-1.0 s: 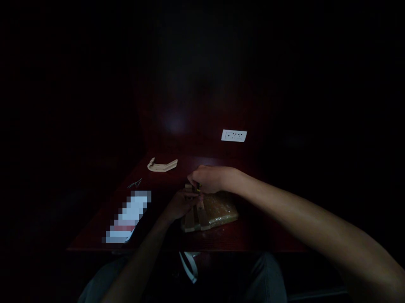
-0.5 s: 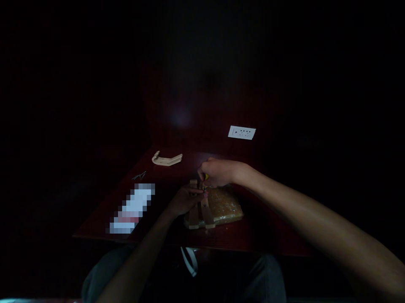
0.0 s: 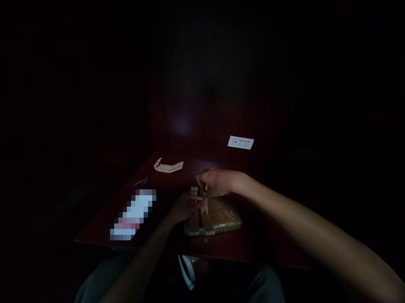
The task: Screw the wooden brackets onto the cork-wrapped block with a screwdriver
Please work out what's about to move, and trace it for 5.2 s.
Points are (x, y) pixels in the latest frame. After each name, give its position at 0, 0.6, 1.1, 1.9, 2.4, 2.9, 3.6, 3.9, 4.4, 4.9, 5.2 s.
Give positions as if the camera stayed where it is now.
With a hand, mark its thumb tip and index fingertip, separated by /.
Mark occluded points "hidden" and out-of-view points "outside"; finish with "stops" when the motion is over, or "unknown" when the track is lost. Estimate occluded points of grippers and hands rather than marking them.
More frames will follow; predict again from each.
right hand: (209, 196)/(203, 189) (205, 191)/(205, 192) (206, 193)/(201, 191) (200, 195)/(200, 191) (208, 193)/(203, 195) (202, 196)/(200, 192) (205, 190)/(203, 191) (205, 191)/(200, 188) (203, 190)/(198, 186) (206, 191)/(202, 186) (201, 193)/(200, 188)

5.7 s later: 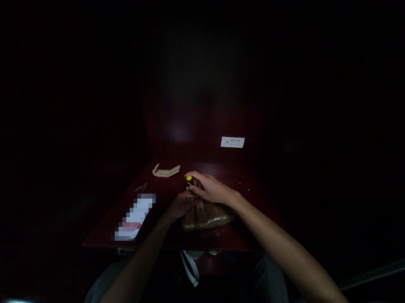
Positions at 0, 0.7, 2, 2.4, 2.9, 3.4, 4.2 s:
small yellow and black screwdriver: (190, 181) (195, 184) (200, 183) (197, 182) (196, 184) (197, 184) (199, 182)
right hand: (193, 189)/(186, 178) (195, 184)/(188, 177) (200, 187)/(194, 174) (201, 184)/(194, 172) (201, 185)/(195, 175) (202, 185)/(196, 175) (201, 181)/(198, 175)

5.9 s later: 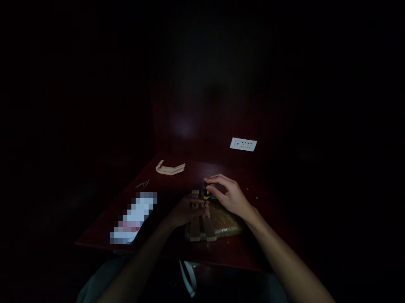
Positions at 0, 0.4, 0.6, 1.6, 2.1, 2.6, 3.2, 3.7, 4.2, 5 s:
right hand: (210, 188)/(204, 182) (212, 188)/(207, 179) (210, 189)/(205, 182) (208, 191)/(201, 187) (203, 195)/(204, 192) (208, 199)/(205, 193) (210, 198)/(204, 195) (211, 199)/(203, 194) (206, 194)/(203, 193) (199, 201)/(195, 194)

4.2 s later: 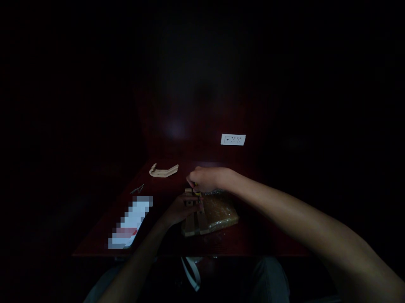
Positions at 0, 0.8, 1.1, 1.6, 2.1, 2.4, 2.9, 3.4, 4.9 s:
small yellow and black screwdriver: (197, 191) (192, 191) (190, 192) (193, 187) (196, 185) (196, 184) (196, 183) (197, 183) hidden
right hand: (197, 190)/(195, 190) (190, 198)/(186, 191) (189, 197)/(184, 191) (195, 192)/(189, 189) (199, 190)/(193, 188) (200, 190)/(194, 187) (200, 190)/(195, 186) (200, 190)/(196, 185) (197, 197)/(188, 194)

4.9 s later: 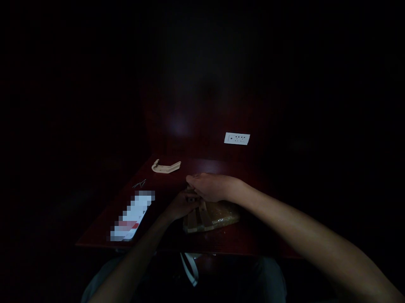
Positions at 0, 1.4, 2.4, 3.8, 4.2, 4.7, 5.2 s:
right hand: (200, 195)/(191, 191) (195, 194)/(193, 186) (197, 193)/(193, 184) (193, 192)/(192, 185) (192, 193)/(192, 186) (201, 189)/(196, 185) (203, 189)/(199, 186)

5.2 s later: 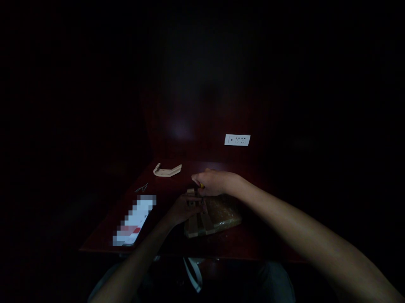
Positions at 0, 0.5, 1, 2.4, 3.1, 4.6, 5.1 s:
right hand: (203, 192)/(199, 189) (203, 192)/(199, 189) (201, 194)/(197, 189) (195, 197)/(193, 186) (195, 197)/(195, 189) (200, 192)/(199, 188) (198, 189)/(191, 184)

